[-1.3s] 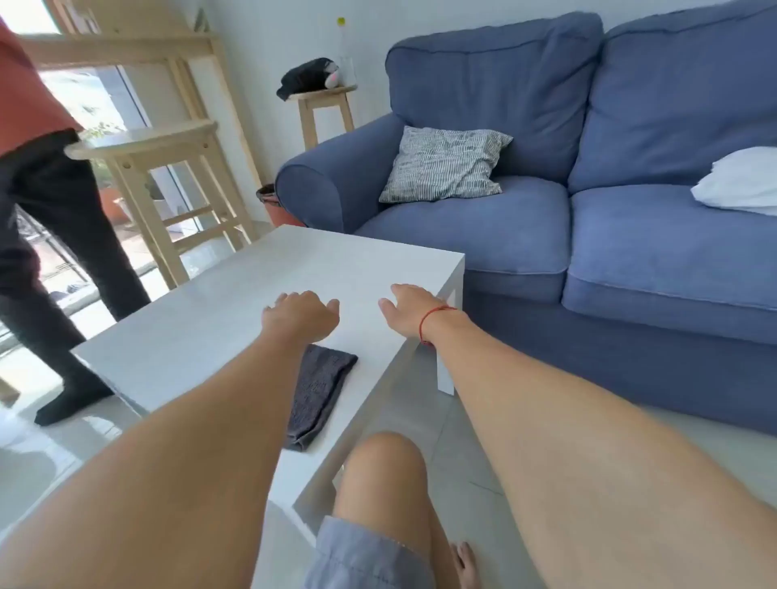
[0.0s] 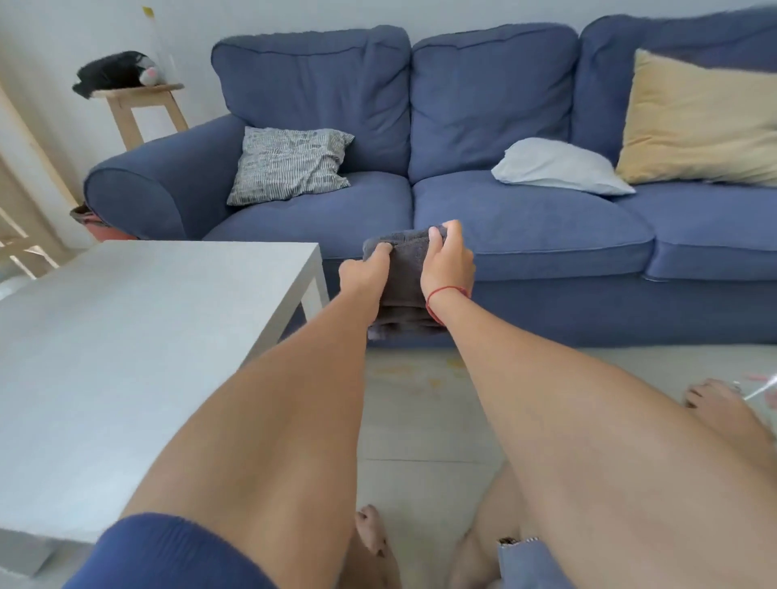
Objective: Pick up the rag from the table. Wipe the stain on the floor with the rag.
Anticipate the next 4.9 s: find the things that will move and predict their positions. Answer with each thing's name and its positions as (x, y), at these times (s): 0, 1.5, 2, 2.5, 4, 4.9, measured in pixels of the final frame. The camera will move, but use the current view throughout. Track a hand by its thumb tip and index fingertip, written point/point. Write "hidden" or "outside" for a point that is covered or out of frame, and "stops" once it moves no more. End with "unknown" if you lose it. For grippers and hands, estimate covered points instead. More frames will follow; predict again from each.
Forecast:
dark gray folded rag: (404, 279) (442, 417) (432, 403) (448, 413) (423, 389) (412, 383)
left hand: (389, 245)/(385, 266) (388, 390)/(370, 379) (388, 395)/(372, 385) (390, 394)/(372, 383) (370, 389)/(358, 376) (369, 390)/(357, 377)
right hand: (440, 226)/(440, 233) (422, 410)/(435, 396) (408, 398)/(420, 382) (429, 414)/(436, 394) (401, 382)/(415, 370) (392, 378)/(402, 366)

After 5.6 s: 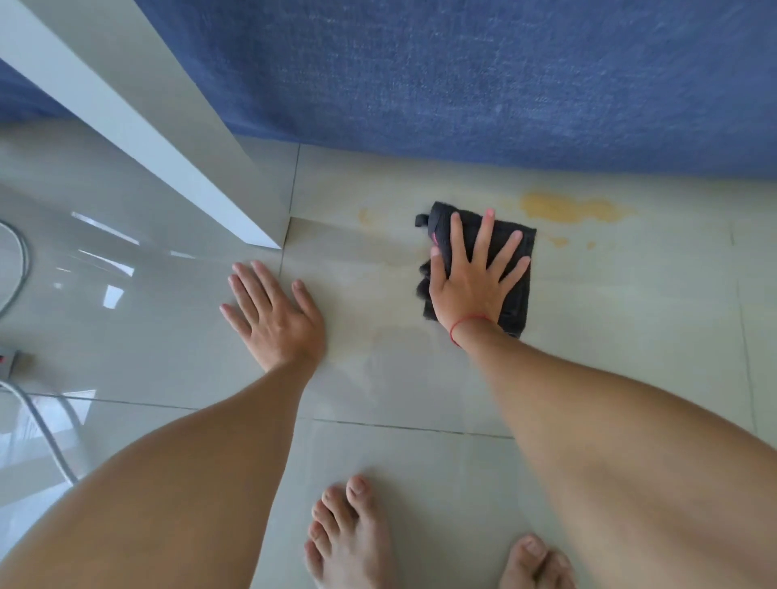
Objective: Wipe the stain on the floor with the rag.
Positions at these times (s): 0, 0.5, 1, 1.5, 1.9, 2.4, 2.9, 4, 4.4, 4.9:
dark gray folded rag: (478, 268) (392, 285) (418, 245) (457, 305) (484, 237) (479, 280) (543, 244) (526, 217) (560, 287) (529, 235)
left hand: (292, 285)/(248, 265) (289, 286)/(248, 265) (291, 287)/(249, 264) (287, 278)/(267, 262) (369, 234)/(358, 203) (376, 227)/(360, 194) (413, 232)/(394, 197) (446, 224)/(434, 188) stops
right hand: (437, 252)/(458, 217) (353, 298)/(351, 266) (374, 233)/(389, 201) (422, 313)/(422, 277) (449, 220)/(462, 188) (446, 290)/(444, 254) (505, 224)/(523, 195) (488, 202)/(504, 171) (526, 288)/(529, 252) (491, 230)/(505, 196)

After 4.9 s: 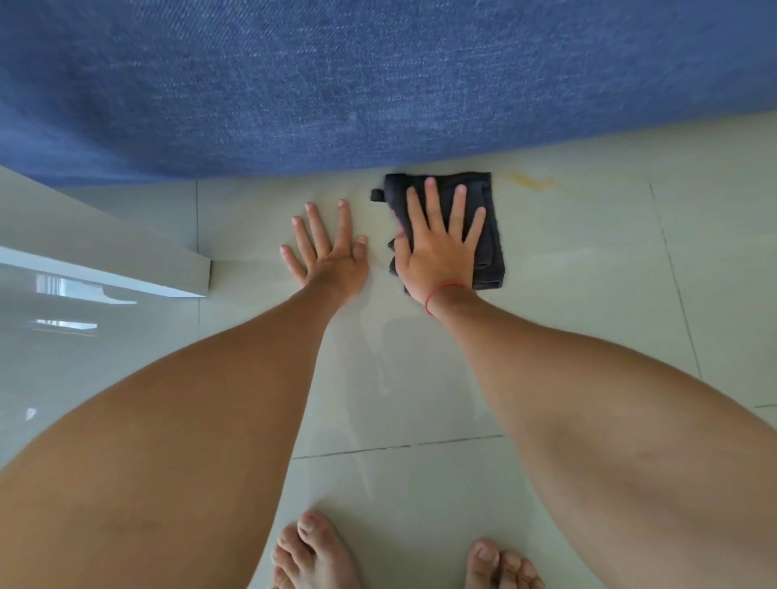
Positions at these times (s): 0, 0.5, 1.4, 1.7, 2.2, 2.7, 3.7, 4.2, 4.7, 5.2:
dark gray folded rag: (444, 231) (559, 279) (551, 258) (562, 202) (537, 247) (557, 208) (440, 227) (452, 269) (338, 267) (456, 246)
left hand: (359, 235)/(341, 202) (414, 215)/(395, 178) (412, 218)/(397, 184) (414, 218)/(397, 185) (413, 219)/(397, 184) (401, 223)/(390, 182) (291, 259)/(277, 223) (264, 285)/(244, 251) stops
right hand: (403, 234)/(414, 195) (525, 264)/(548, 231) (515, 259)/(519, 225) (518, 186)/(543, 156) (503, 257)/(504, 220) (513, 185)/(538, 156) (394, 218)/(413, 181) (416, 272)/(420, 233) (292, 279)/(302, 235) (417, 247)/(428, 208)

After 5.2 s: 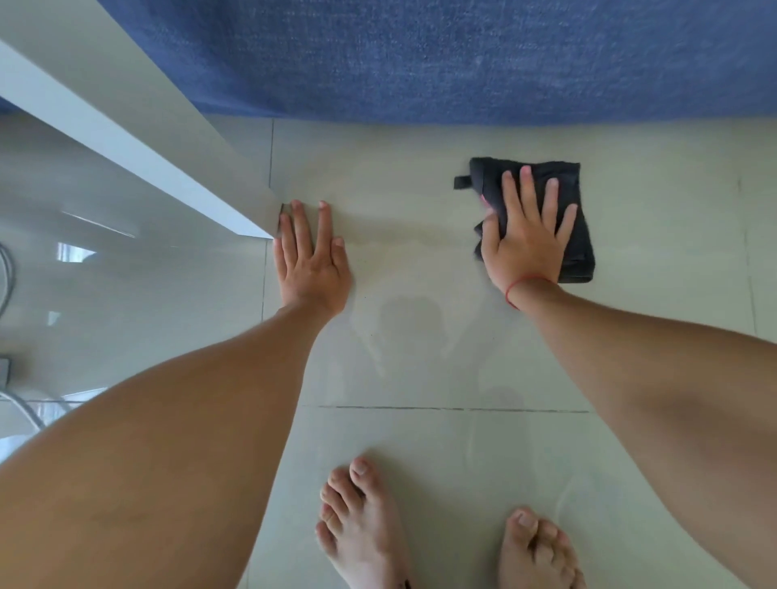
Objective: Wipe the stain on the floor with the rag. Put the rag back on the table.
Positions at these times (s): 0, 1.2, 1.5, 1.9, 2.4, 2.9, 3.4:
dark gray folded rag: (532, 220) (446, 252) (444, 264) (462, 280) hidden hidden hidden
left hand: (332, 238)/(315, 201) (424, 227)/(389, 221) (428, 245)/(399, 241) (448, 250)/(403, 254) unknown
right hand: (492, 216)/(508, 178) (466, 229)/(503, 230) (473, 245)/(495, 242) (503, 247)/(501, 256) unknown

